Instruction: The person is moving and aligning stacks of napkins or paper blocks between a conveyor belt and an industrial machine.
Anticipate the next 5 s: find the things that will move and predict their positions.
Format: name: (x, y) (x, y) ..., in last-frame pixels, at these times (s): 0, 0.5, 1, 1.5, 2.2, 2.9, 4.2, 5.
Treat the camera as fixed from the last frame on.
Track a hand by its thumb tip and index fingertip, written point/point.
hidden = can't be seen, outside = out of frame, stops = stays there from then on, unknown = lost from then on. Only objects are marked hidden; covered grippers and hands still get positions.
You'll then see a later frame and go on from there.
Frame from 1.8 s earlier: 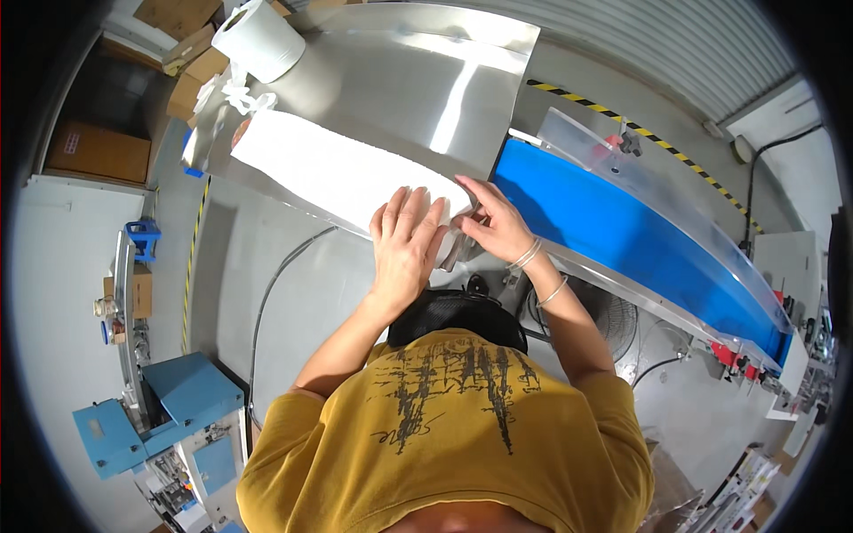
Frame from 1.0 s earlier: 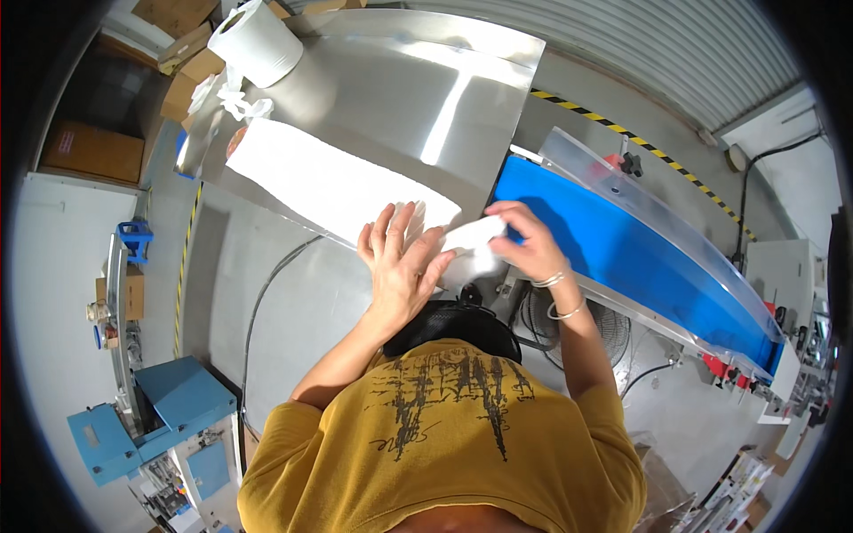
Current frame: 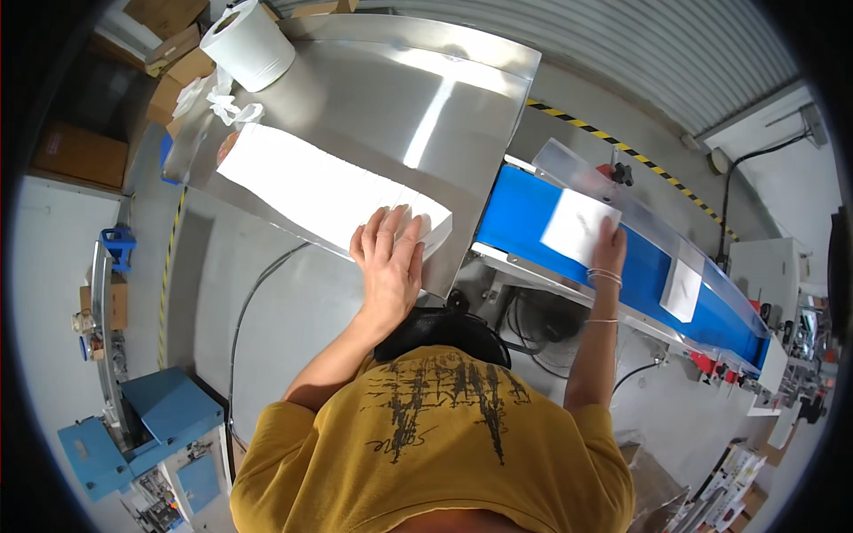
white napkin stack: (580, 227) (735, 335) (735, 335) (735, 335) (735, 335) hidden hidden hidden
white napkin stack: (437, 229) (447, 237) (608, 238) (706, 314) (706, 314) (706, 314) hidden hidden
white napkin stack: hidden hidden (431, 229) (555, 219) (644, 267) (644, 267) (644, 267) hidden
white napkin stack: hidden hidden hidden (419, 226) (557, 222) (660, 279) (660, 279) hidden
white napkin stack: hidden hidden hidden hidden (410, 223) (543, 216) (699, 300) (699, 300)
white napkin stack: hidden hidden hidden hidden hidden hidden (389, 222) (719, 310)
left hand: (414, 247)/(419, 224) (416, 254)/(429, 234) (403, 245)/(413, 228) (391, 237)/(398, 216) (384, 233)/(387, 214) (373, 228)/(377, 208) (360, 222)/(363, 200) (352, 216)/(351, 193)
right hand: (593, 222)/(600, 225) (451, 251)/(445, 218) (580, 225)/(609, 211) (579, 214)/(588, 222) (579, 215)/(588, 222) (572, 208)/(577, 219) (424, 240)/(419, 211) (411, 229)/(413, 202)

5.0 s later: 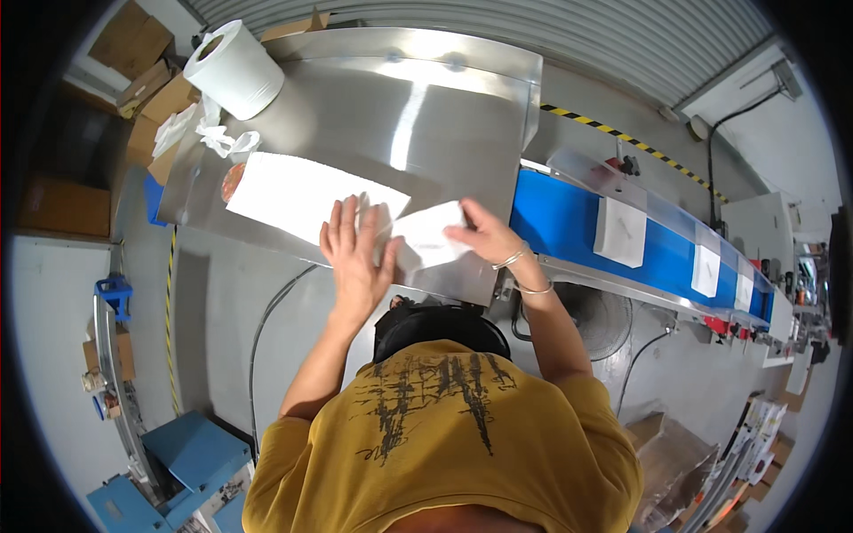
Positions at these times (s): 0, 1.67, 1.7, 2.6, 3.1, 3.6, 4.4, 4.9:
white napkin stack: (432, 235) (698, 265) (698, 265) (698, 265) (698, 265) hidden hidden hidden
white napkin stack: hidden (440, 209) (465, 208) (679, 256) stops
white napkin stack: hidden (377, 217) (377, 217) (547, 206) (691, 261) stops
white napkin stack: hidden hidden hidden (374, 215) (380, 216) (575, 218) (730, 280) (730, 280)
white napkin stack: hidden hidden hidden hidden hidden (367, 205) (563, 211) (686, 253)
white napkin stack: hidden hidden hidden hidden hidden hidden (360, 200) (459, 205)
left hand: (386, 239)/(383, 215) (354, 228)/(354, 206) (351, 228)/(353, 206) (345, 226)/(348, 204) (356, 229)/(356, 207) (340, 224)/(347, 206) (332, 218)/(339, 201) (317, 207)/(320, 186)
right hand: (443, 243)/(440, 217) (476, 223)/(477, 205) (492, 219)/(495, 204) (565, 209)/(580, 205) (399, 227)/(395, 200) (552, 197)/(575, 184) (521, 200)/(535, 177) (491, 202)/(495, 208)

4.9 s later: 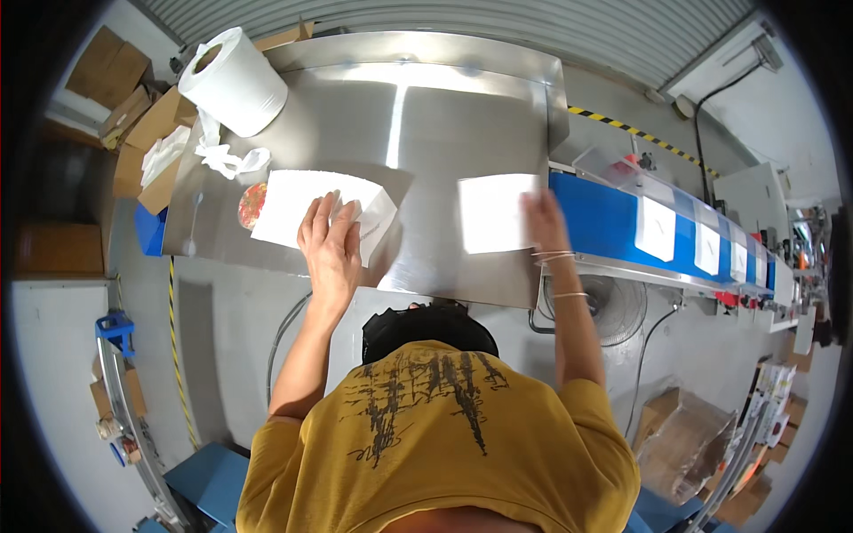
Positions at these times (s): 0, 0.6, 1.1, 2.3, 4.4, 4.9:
white napkin stack: (498, 213) (667, 223) (667, 223) (667, 223) hidden hidden
white napkin stack: (381, 220) (386, 215) (584, 208) (680, 233) hidden hidden
white napkin stack: hidden hidden hidden hidden (549, 203) (637, 215)
left hand: (352, 228)/(353, 206) (357, 240)/(363, 219) (342, 228)/(344, 208) (337, 235)/(343, 217) (308, 220)/(308, 197) (312, 225)/(316, 206)
right hand: (516, 205)/(520, 210) (398, 223)/(387, 194) (601, 203)/(611, 211) (418, 222)/(414, 187) (578, 209)/(581, 189) (389, 197)/(390, 166)

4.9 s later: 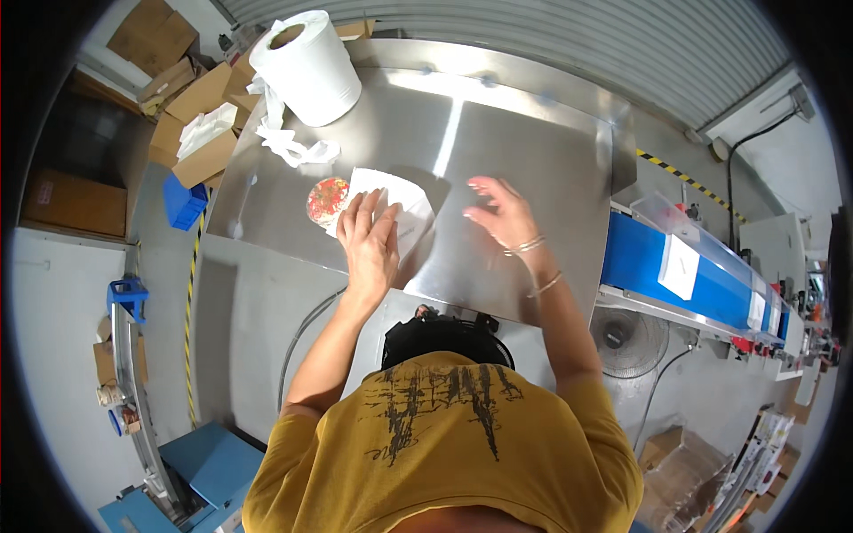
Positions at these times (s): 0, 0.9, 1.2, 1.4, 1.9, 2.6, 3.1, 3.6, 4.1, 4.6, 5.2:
white napkin stack: (416, 223) (644, 253) (680, 263) (680, 263) (680, 263) (680, 263) (680, 263) hidden hidden hidden hidden
white napkin stack: hidden (408, 216) (412, 215) (430, 220) (657, 262) (778, 314) (778, 314) (778, 314) (778, 314) hidden hidden
white napkin stack: hidden hidden hidden (383, 193) (519, 253) (563, 252) (610, 265) (721, 288) (721, 288) (721, 288) hidden
white napkin stack: hidden hidden hidden (369, 188) (494, 238) (528, 241) (523, 246) (564, 253) (658, 259) (727, 298) hidden
left hand: (389, 227)/(396, 209) (384, 224)/(390, 205) (389, 230)/(393, 214) (384, 218)/(354, 189) (484, 262)/(479, 241) (514, 273)/(537, 254) (507, 260)/(515, 243) (535, 261)/(550, 248) (559, 267)/(558, 241) (553, 304)/(557, 292) (539, 411)/(562, 409)
right hand: (467, 213)/(472, 183) (633, 222)/(656, 218) (436, 212)/(431, 183) (454, 221)/(453, 206) (667, 253)/(672, 256) (554, 257)/(557, 228) (616, 250)/(613, 249) (598, 290)/(628, 235) (679, 250)/(677, 252) (659, 377)/(664, 387) (416, 410)/(422, 409)

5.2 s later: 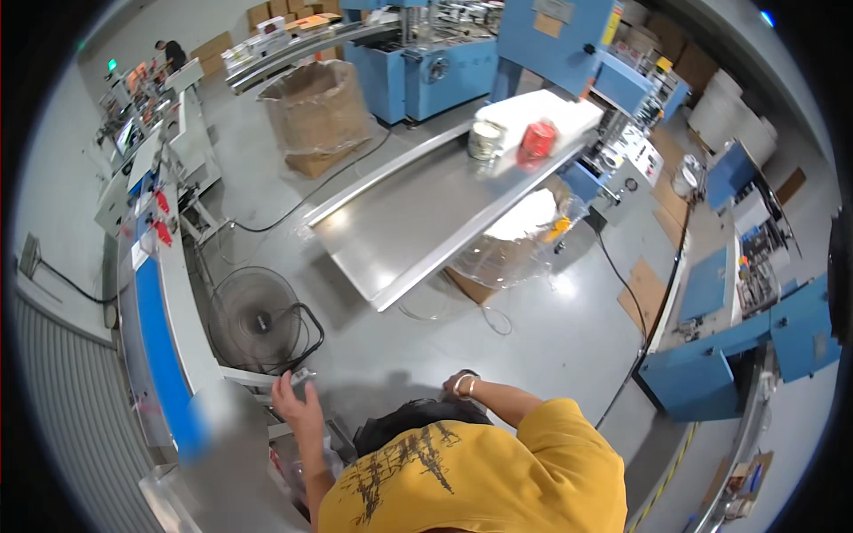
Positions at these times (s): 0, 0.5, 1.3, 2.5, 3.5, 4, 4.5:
red can: (537, 143) (537, 143) (535, 140) (540, 152) (537, 163) stops
long row of white napkins: (522, 111) (522, 111) (522, 111) (522, 111) (503, 121) stops
left hand: (306, 387)/(286, 373) (510, 304)/(506, 290) (521, 168)/(517, 154) (549, 162)/(534, 147) (462, 134)/(457, 130) (461, 136)/(458, 133) (462, 151)/(459, 153)
right hand: (452, 397)/(448, 392) (549, 381)/(551, 377) (538, 145)/(537, 140) (559, 143)/(556, 133) (496, 148)/(487, 132) (502, 150)/(490, 133) (501, 142)/(494, 132)

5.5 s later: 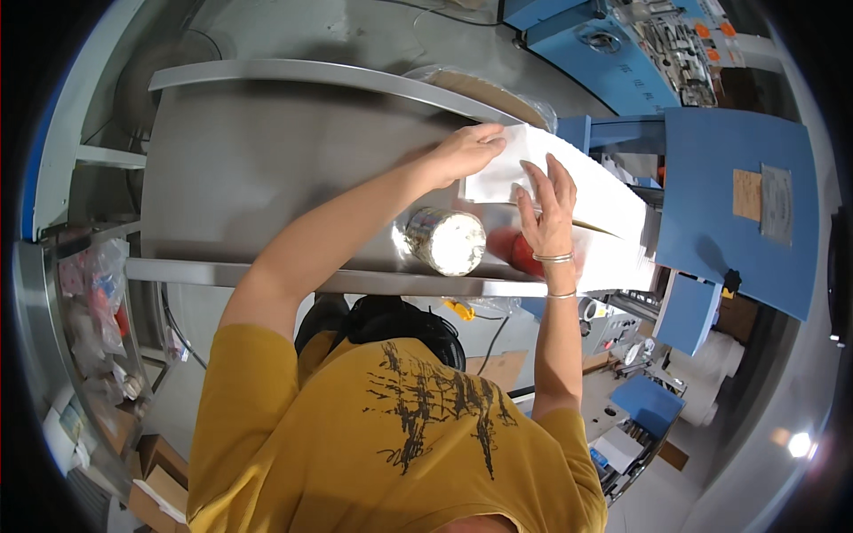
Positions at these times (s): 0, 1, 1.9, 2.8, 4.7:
red can: (525, 252) (525, 252) (537, 249) (557, 264) (557, 264)
silver can with whitish top: (446, 240) (431, 226) (440, 237) stops
long row of white napkins: (560, 180) (560, 176) (551, 172) (549, 173) (528, 133)
left hand: (511, 142)/(507, 132) (515, 121)/(474, 121) (529, 137)/(470, 112) (531, 153)/(485, 122) (498, 122)/(482, 125)
right hand: (523, 192)/(530, 167) (473, 215)/(462, 198) (544, 296)/(542, 280) (627, 202)/(628, 202) (590, 167)/(594, 168)

